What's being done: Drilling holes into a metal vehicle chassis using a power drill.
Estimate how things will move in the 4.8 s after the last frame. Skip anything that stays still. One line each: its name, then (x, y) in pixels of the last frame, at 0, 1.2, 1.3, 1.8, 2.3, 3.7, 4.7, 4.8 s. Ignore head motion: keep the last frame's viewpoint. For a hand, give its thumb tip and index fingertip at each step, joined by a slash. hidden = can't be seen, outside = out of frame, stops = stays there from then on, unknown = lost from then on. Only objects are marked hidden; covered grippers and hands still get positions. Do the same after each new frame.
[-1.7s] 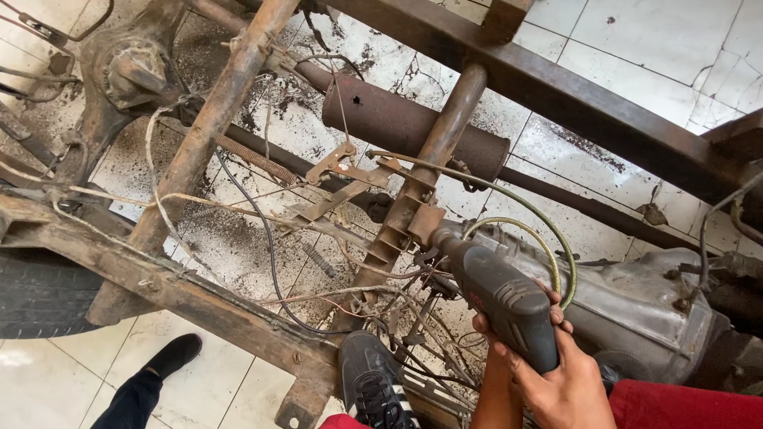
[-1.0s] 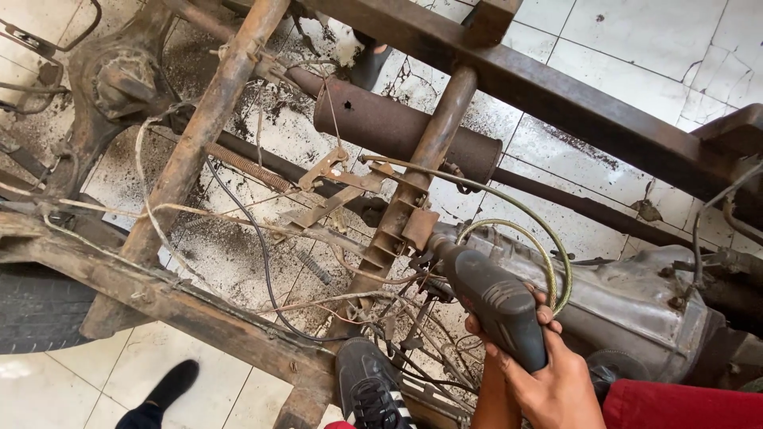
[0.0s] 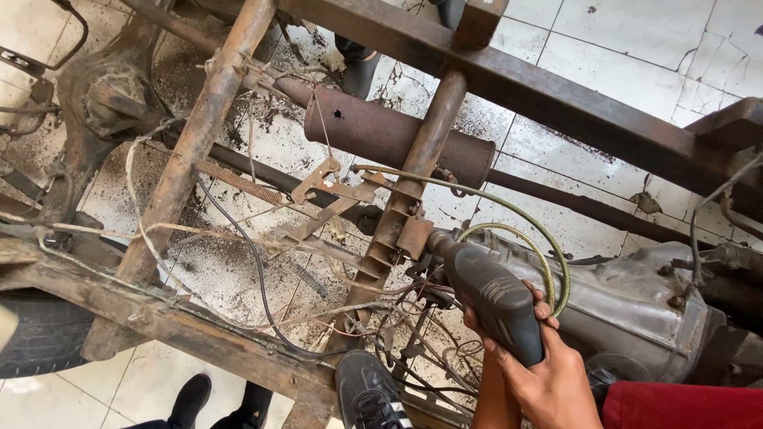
left hand: (467, 312)/(526, 284) (478, 324)/(539, 295) (475, 333)/(532, 296) (473, 341)/(532, 312) (469, 329)/(528, 295) (469, 318)/(531, 279) (465, 323)/(518, 286) (463, 323)/(513, 286)
right hand: (500, 352)/(510, 324) (505, 361)/(513, 331) (501, 363)/(519, 330) (495, 355)/(510, 321) (496, 365)/(507, 334) (501, 358)/(522, 333) (500, 362)/(521, 341) (496, 361)/(513, 343)

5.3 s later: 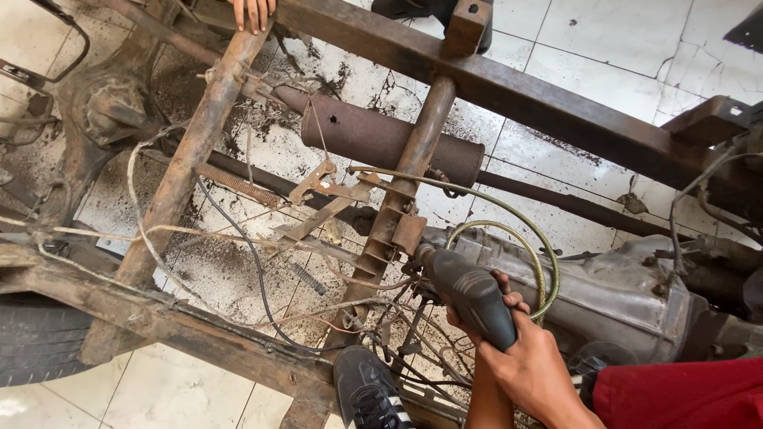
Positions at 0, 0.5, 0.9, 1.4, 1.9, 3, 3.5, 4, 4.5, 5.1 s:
dark gray Bosch power drill: (465, 287) (462, 273) (462, 267) (465, 270) (473, 274) (459, 309) (484, 291) (528, 254) (541, 256) (543, 269)
left hand: (449, 312)/(492, 274) (443, 291)/(492, 260) (442, 282)/(500, 259) (440, 281)/(488, 257) (449, 288)/(496, 263) (422, 286)/(456, 286) (481, 274)/(481, 274) (544, 230)/(528, 245) (551, 233)/(533, 248) (543, 261)/(530, 262)
right hand: (479, 340)/(498, 328) (478, 327)/(492, 310) (480, 319)/(490, 299) (483, 318)/(494, 297) (493, 328)/(503, 307) (498, 378)/(507, 300) (754, 371)/(716, 286) outside (595, 287)/(549, 257) (566, 303)/(549, 292)

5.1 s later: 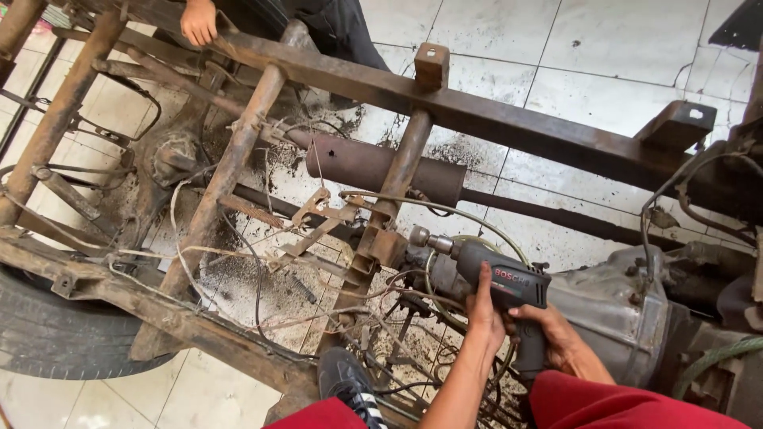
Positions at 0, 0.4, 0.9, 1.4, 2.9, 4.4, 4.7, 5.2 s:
dark gray Bosch power drill: (496, 276) (498, 283) (487, 284) (486, 281) (478, 279) stops
left hand: (485, 267)/(492, 271) (479, 273)/(486, 274) (462, 274)/(479, 281) (459, 269)/(476, 279) (455, 264)/(472, 274) (456, 268)/(471, 274) (467, 268)/(479, 278) (505, 285)/(507, 285)
right hand: (515, 310)/(507, 300) (518, 318)/(515, 305) (510, 319)/(505, 306) (507, 314)/(502, 304) (499, 311)/(495, 302) (502, 312)/(491, 301) (502, 313)/(495, 297) (498, 303)/(493, 297)

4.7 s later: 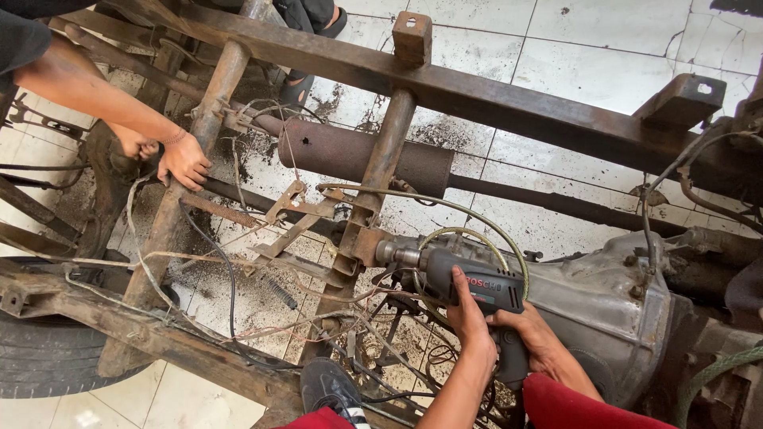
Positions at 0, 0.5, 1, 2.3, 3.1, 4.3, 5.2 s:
left hand: (455, 272)/(469, 280) (496, 291)/(499, 288) (490, 290)/(481, 284) (472, 290)/(468, 283) (470, 283)/(465, 283) (466, 278)/(471, 274) (471, 275)/(475, 271)

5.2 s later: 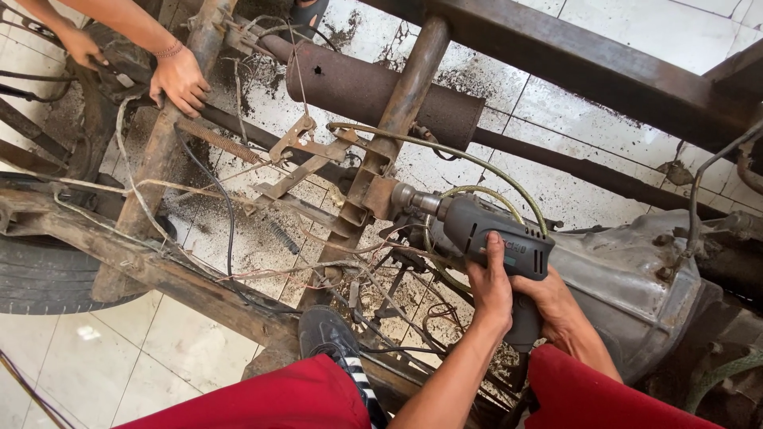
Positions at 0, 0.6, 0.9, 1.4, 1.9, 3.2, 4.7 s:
left hand: (491, 239)/(492, 234) (485, 244)/(481, 237) (482, 246)/(478, 239) (486, 240)/(487, 238) (479, 240)/(486, 238) (480, 232)/(489, 229) (473, 239)/(478, 229)

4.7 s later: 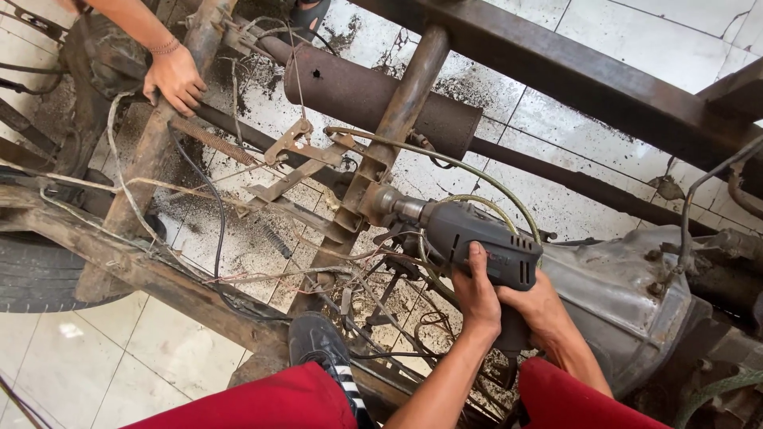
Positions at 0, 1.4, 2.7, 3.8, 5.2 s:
left hand: (472, 248)/(476, 239) (462, 244)/(461, 235) stops
right hand: (498, 290)/(495, 268) (488, 287)/(484, 258) (543, 246)/(513, 241) (509, 248)/(486, 260) (509, 247)/(486, 261)

